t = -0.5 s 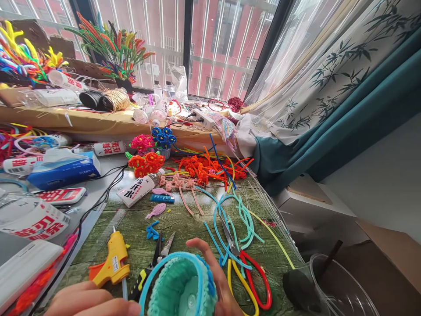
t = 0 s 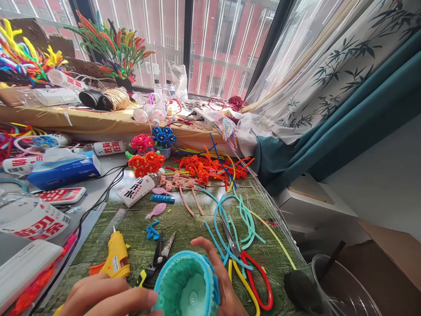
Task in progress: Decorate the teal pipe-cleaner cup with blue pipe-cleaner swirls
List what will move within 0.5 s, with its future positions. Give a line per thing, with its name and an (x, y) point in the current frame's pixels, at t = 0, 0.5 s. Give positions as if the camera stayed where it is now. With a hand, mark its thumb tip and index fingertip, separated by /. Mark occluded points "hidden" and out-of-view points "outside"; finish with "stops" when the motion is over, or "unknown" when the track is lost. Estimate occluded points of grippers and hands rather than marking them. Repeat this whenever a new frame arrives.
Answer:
teal pipe-cleaner cup with blue trim: (186, 287) (198, 271)
right hand: outside/(189, 246) (201, 307)/(202, 244)

